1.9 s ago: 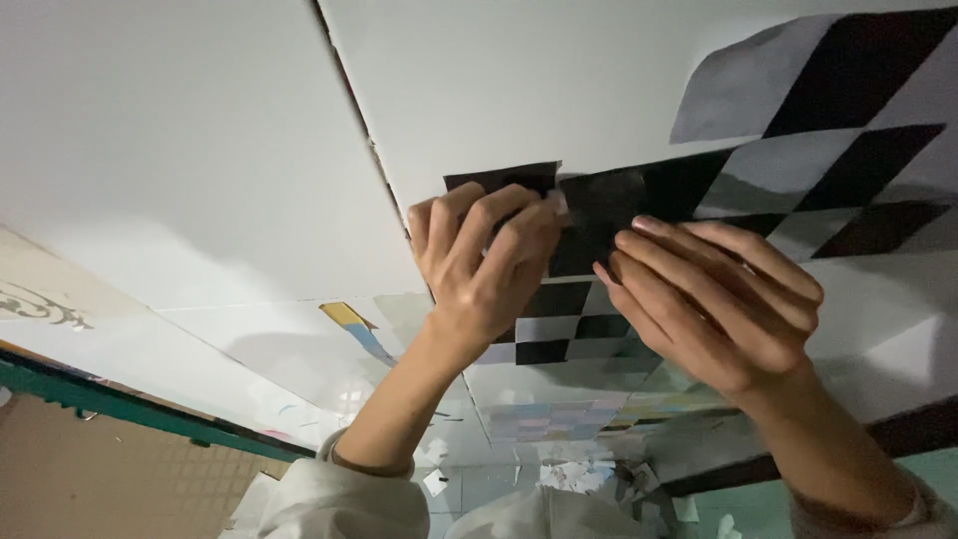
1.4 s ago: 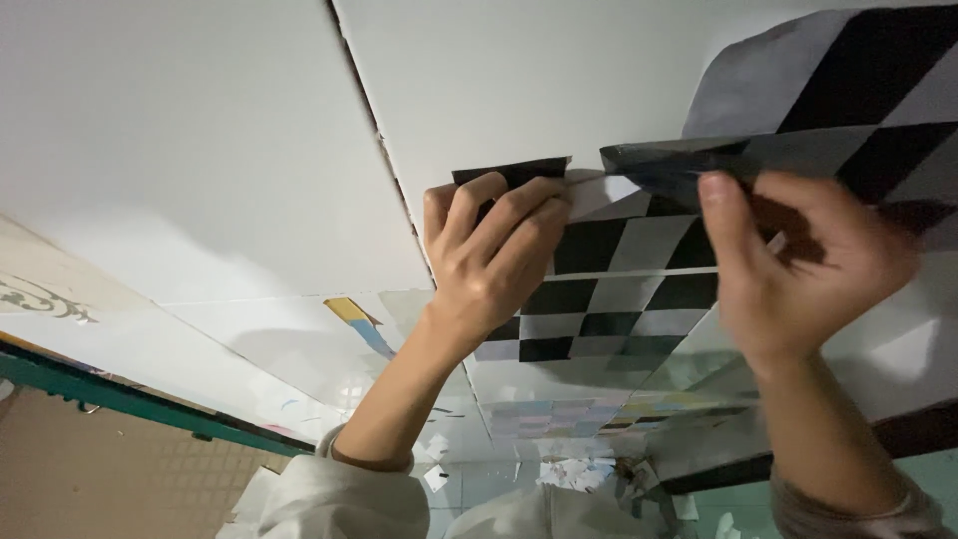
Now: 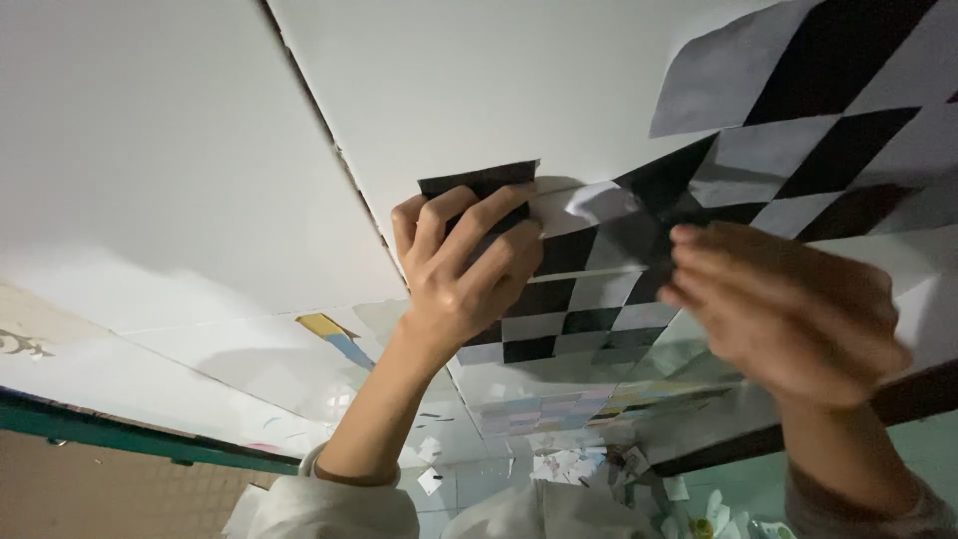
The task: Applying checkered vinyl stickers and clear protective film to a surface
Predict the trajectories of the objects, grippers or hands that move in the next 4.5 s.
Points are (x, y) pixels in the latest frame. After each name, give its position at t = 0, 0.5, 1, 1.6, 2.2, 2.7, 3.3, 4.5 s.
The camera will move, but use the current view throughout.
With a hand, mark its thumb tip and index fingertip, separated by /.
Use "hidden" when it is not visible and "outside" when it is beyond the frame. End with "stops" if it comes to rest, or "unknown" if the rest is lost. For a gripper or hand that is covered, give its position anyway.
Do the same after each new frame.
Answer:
black vinyl square: (647, 228) (737, 159) (651, 307) (591, 413) (584, 405) (577, 378) (571, 372) (577, 369)
left hand: (515, 213)/(528, 234) (511, 213)/(521, 237) (537, 261)/(525, 231) (584, 402)/(580, 395) (575, 391)/(559, 383) (560, 362)/(553, 366) (554, 355)/(548, 365) (567, 361)/(556, 374)
right hand: (801, 322)/(704, 265) (811, 177)/(818, 214) (878, 277)/(833, 239) (606, 415)/(599, 384) (605, 391)/(608, 384) (595, 365)/(604, 361) (590, 356)/(599, 354) (590, 353)/(598, 355)

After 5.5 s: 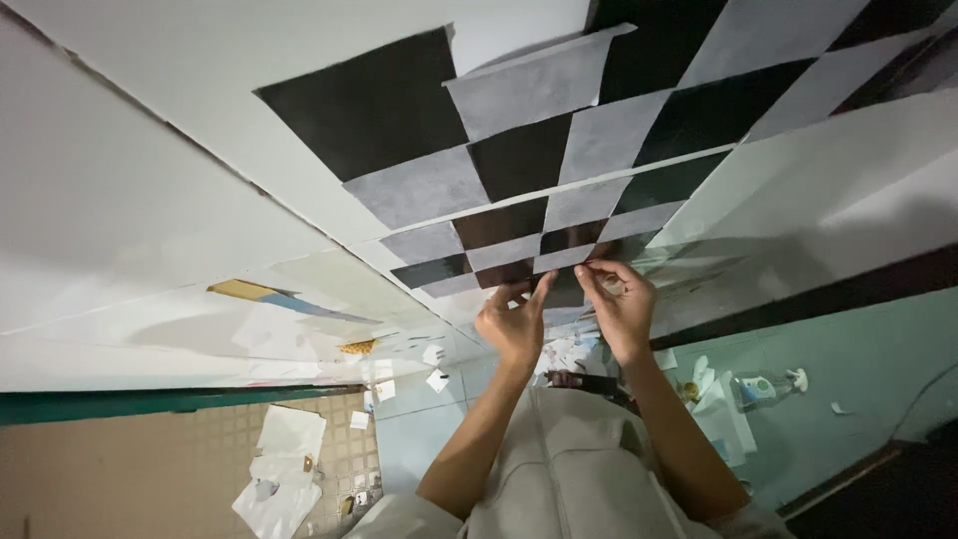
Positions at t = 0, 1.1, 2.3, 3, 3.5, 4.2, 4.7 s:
left hand: (550, 273)/(529, 288) (553, 271)/(531, 285) (552, 290)/(534, 297) (533, 290)/(526, 299) (562, 300)/(559, 298) (563, 291)/(564, 286) (553, 287)/(564, 285)
right hand: (573, 270)/(584, 269) (571, 271)/(589, 267) (582, 283)/(588, 295) (579, 277)/(592, 287) (584, 273)/(598, 283) (576, 274)/(588, 281) (575, 286)/(585, 292)

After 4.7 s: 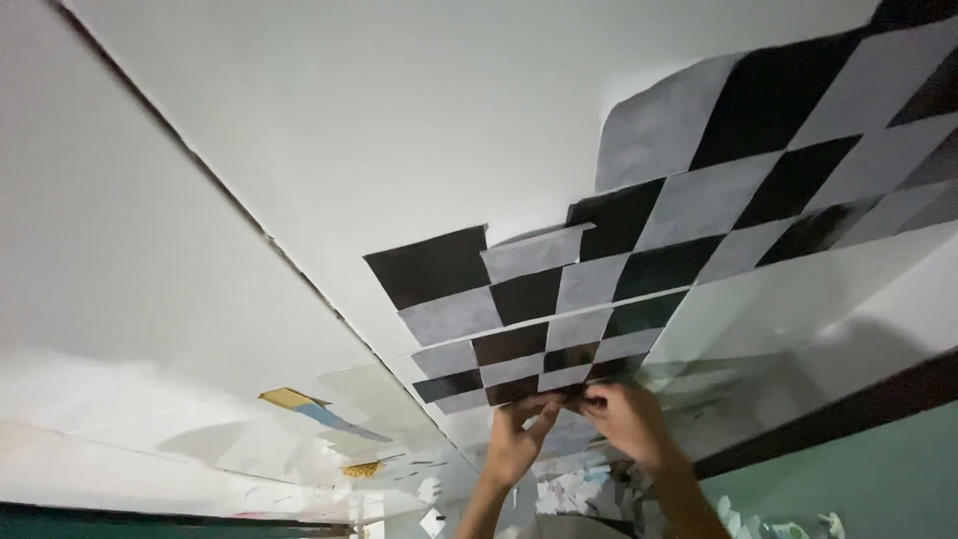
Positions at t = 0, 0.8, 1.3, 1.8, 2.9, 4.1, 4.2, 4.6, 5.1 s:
gray vinyl square: (659, 127) (629, 129) (661, 122) (661, 84) (544, 415) (518, 416) (519, 416) (518, 414) (516, 407)
left hand: (558, 402)/(568, 401) (610, 400)/(604, 345) (693, 123)/(701, 148) (731, 73)/(698, 116) (546, 424)/(540, 408) (505, 406)/(499, 409) stops
right hand: (578, 403)/(588, 410) (699, 83)/(675, 133) (774, 120)/(817, 73) (826, 35)/(799, 64) (551, 423)/(550, 415) (532, 399)/(547, 404) stops

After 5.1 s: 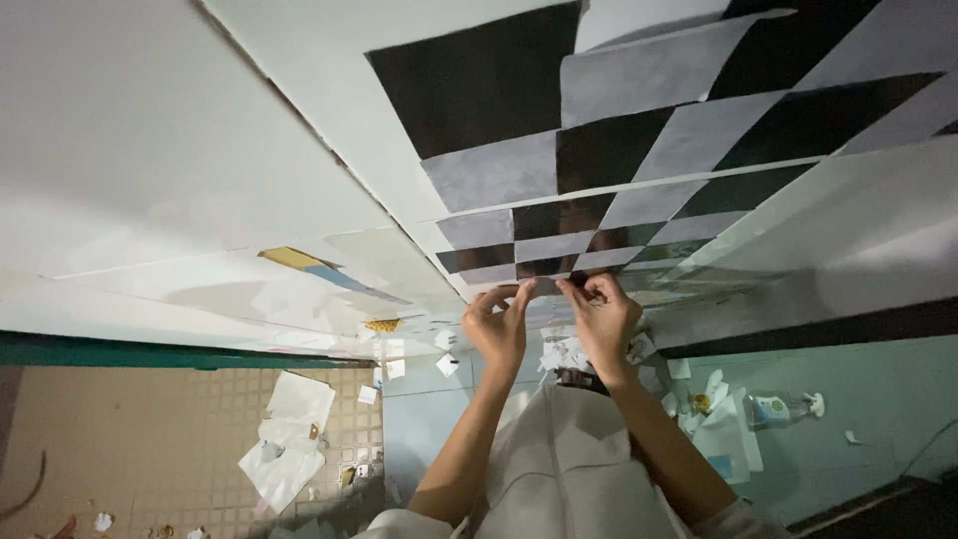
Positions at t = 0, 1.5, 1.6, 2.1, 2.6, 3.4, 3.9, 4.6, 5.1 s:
black vinyl square: outside outside outside outside outside outside (937, 335) (514, 327) (500, 312)
left hand: (534, 282)/(524, 293) (518, 293)/(510, 301) (520, 293)/(514, 303) (527, 298)/(523, 306) (550, 303)/(544, 314) (908, 50)/outside (908, 337)/outside (500, 317)/(492, 308) (490, 297)/(474, 298)
right hand: (561, 282)/(585, 292) (843, 175)/(897, 130) outside unknown

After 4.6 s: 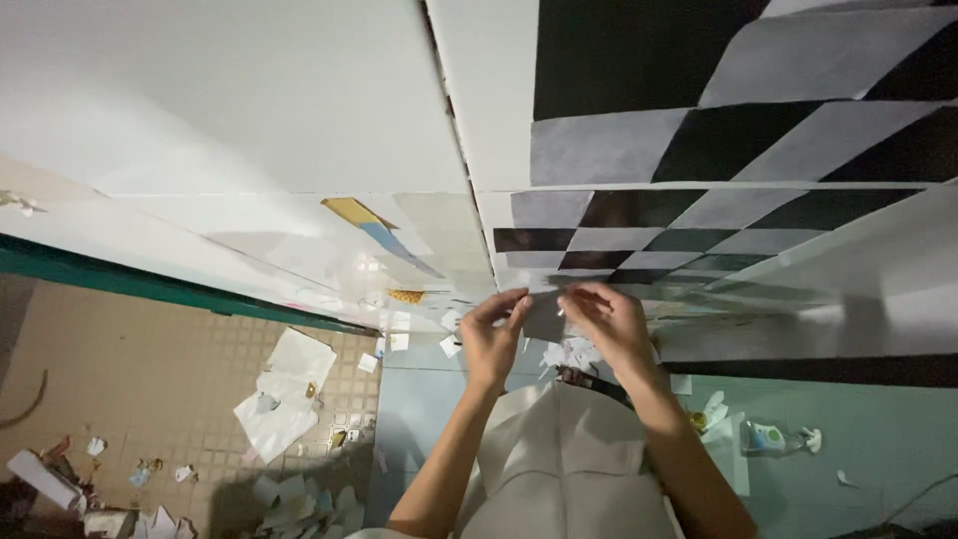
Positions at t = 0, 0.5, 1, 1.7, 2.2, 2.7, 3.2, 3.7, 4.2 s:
black vinyl square: (545, 314) (533, 297) (533, 294) (531, 291) (531, 289) (527, 290) (533, 292) (533, 290) (531, 284)
left hand: (533, 303)/(526, 292) (526, 281)/(510, 279) (526, 274)/(509, 276) (523, 270)/(509, 272) (520, 268)/(505, 276) stops
right hand: (559, 303)/(565, 289) (552, 281)/(561, 277) (552, 274)/(562, 272) (551, 272)/(560, 272) (552, 272)/(562, 276) (547, 284)/(557, 281) (547, 275)/(557, 276) stops

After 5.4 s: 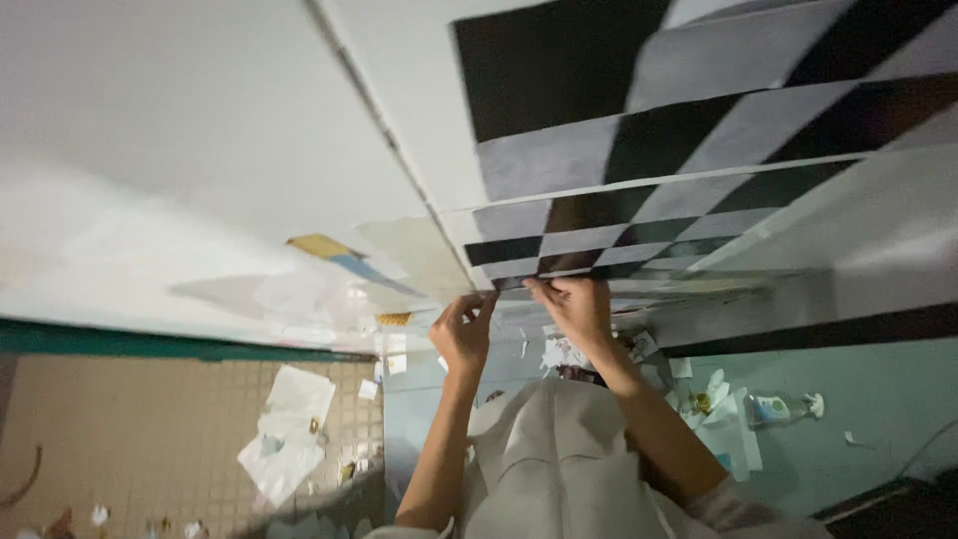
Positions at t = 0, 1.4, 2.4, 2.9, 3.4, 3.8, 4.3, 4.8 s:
black vinyl square: (554, 66) (554, 66) (554, 66) (554, 66) (530, 54) (536, 49) (544, 114) (505, 173)
left hand: (495, 294)/(484, 304) (562, 291)/(548, 329) (590, 49)/outside (585, 58)/outside (597, 29)/outside outside (531, 186)/(577, 179) (480, 239)/(525, 261)
right hand: (529, 290)/(542, 308) (605, 365)/(604, 359) outside/(701, 36) outside outside/(707, 3) (677, 0)/(710, 37) (684, 32)/outside (699, 224)/(718, 201)

